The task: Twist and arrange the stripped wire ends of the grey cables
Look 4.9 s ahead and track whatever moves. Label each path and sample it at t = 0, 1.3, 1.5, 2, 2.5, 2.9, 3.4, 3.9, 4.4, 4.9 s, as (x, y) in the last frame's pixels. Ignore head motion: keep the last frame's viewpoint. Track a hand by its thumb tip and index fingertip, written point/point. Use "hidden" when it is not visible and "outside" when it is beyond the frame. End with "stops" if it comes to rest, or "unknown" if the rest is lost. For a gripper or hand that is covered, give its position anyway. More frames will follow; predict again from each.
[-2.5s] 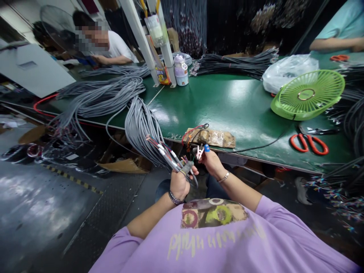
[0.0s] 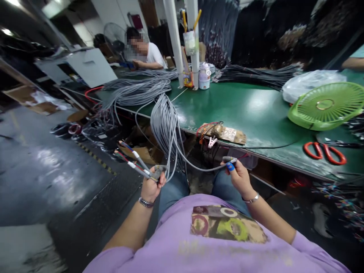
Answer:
bunch of grey cables with stripped ends: (144, 170) (191, 154) (194, 153) (192, 152) (181, 151) (182, 151) (184, 152) (187, 148) (194, 141) (199, 143)
left hand: (161, 169)/(164, 171) (204, 160)/(204, 165) (207, 161)/(204, 165) (204, 161)/(201, 165) (192, 156)/(191, 162) (192, 159)/(192, 164) (196, 158)/(195, 164) (201, 155)/(199, 160) (207, 152)/(205, 158) (211, 154)/(208, 159)
right hand: (227, 164)/(224, 160) (210, 166)/(210, 171) (206, 160)/(206, 161) (201, 156)/(203, 161) (193, 154)/(195, 158) (190, 155)/(193, 159) (196, 156)/(200, 160) (214, 149)/(210, 156) (217, 135)/(209, 143) (217, 135)/(209, 142)

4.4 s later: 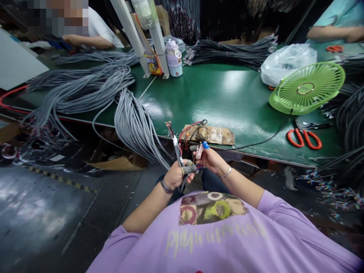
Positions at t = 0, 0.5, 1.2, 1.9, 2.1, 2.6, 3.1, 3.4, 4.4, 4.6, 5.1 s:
bunch of grey cables with stripped ends: (179, 155) (185, 155) (181, 159) (182, 160) (180, 161) (182, 158) (177, 160) (178, 159) (176, 163) (176, 161) (177, 160)

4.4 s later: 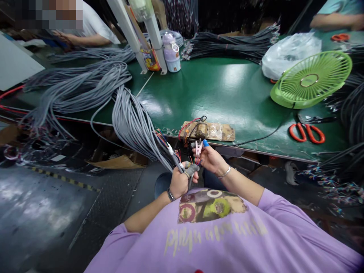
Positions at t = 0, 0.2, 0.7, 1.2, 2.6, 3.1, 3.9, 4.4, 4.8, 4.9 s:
right hand: (205, 138)/(196, 146) (203, 140)/(196, 145) (204, 139)/(196, 146) (203, 139)/(196, 146) (199, 164)/(199, 163) (198, 163)/(200, 165) (195, 159)/(198, 162) (193, 161)/(196, 164) (193, 161)/(196, 163) (197, 159)/(197, 162)

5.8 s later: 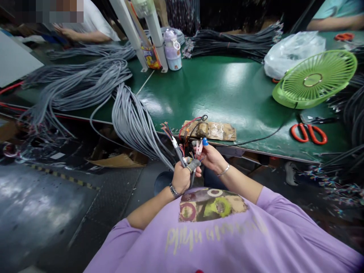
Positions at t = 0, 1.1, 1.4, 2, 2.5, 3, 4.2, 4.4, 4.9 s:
bunch of grey cables with stripped ends: (179, 154) (177, 158) (175, 158) (179, 156) (178, 156) (179, 162) (179, 154) stops
left hand: (199, 160)/(198, 164) (198, 163)/(196, 168) (196, 162)/(195, 166) (198, 160)/(196, 165) (197, 161)/(196, 166) (198, 167)/(197, 173) (201, 162)/(198, 166) stops
right hand: (203, 136)/(196, 145) (206, 137)/(196, 146) (202, 139)/(195, 146) (203, 136)/(196, 145) (204, 153)/(199, 158) (197, 164)/(199, 164) (204, 142)/(197, 149) (204, 141)/(197, 148) (204, 138)/(196, 147)

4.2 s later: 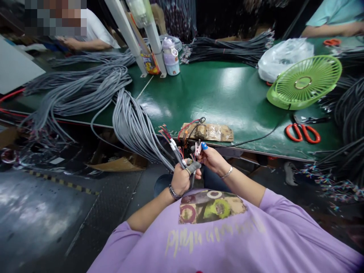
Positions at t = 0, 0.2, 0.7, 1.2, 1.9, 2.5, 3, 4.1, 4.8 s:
bunch of grey cables with stripped ends: (179, 155) (180, 154) (181, 155) (175, 161) (178, 158) (188, 162) (184, 161) (175, 155) (179, 154)
left hand: (200, 162)/(197, 167) (201, 162)/(198, 166) (201, 162)/(198, 166) (197, 165)/(196, 169) (197, 162)/(195, 167) (203, 171)/(200, 175) (200, 168)/(198, 171) (198, 164)/(196, 168) (199, 161)/(198, 165)
right hand: (202, 143)/(196, 151) (202, 142)/(196, 149) (203, 140)/(196, 148) (201, 143)/(197, 149) (203, 138)/(195, 147) (196, 166)/(196, 166) (196, 164)/(197, 165) (201, 145)/(197, 152) (204, 139)/(195, 148)

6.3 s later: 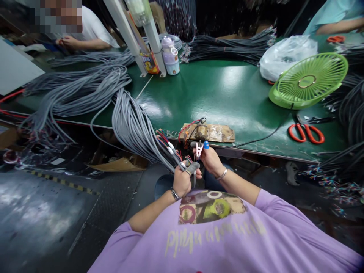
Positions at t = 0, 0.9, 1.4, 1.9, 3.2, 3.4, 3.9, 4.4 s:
left hand: (198, 162)/(197, 166) (198, 167)/(196, 171) (196, 164)/(195, 168) (199, 161)/(198, 165) (193, 163)/(195, 165) (194, 164)/(195, 163) (195, 164)/(196, 164) (191, 166)/(191, 163)
right hand: (205, 140)/(195, 148) (199, 161)/(199, 163) (205, 147)/(201, 154) (201, 139)/(196, 147) (201, 164)/(200, 166) (199, 169)/(197, 170) (197, 172)/(195, 172) (197, 170)/(197, 170)

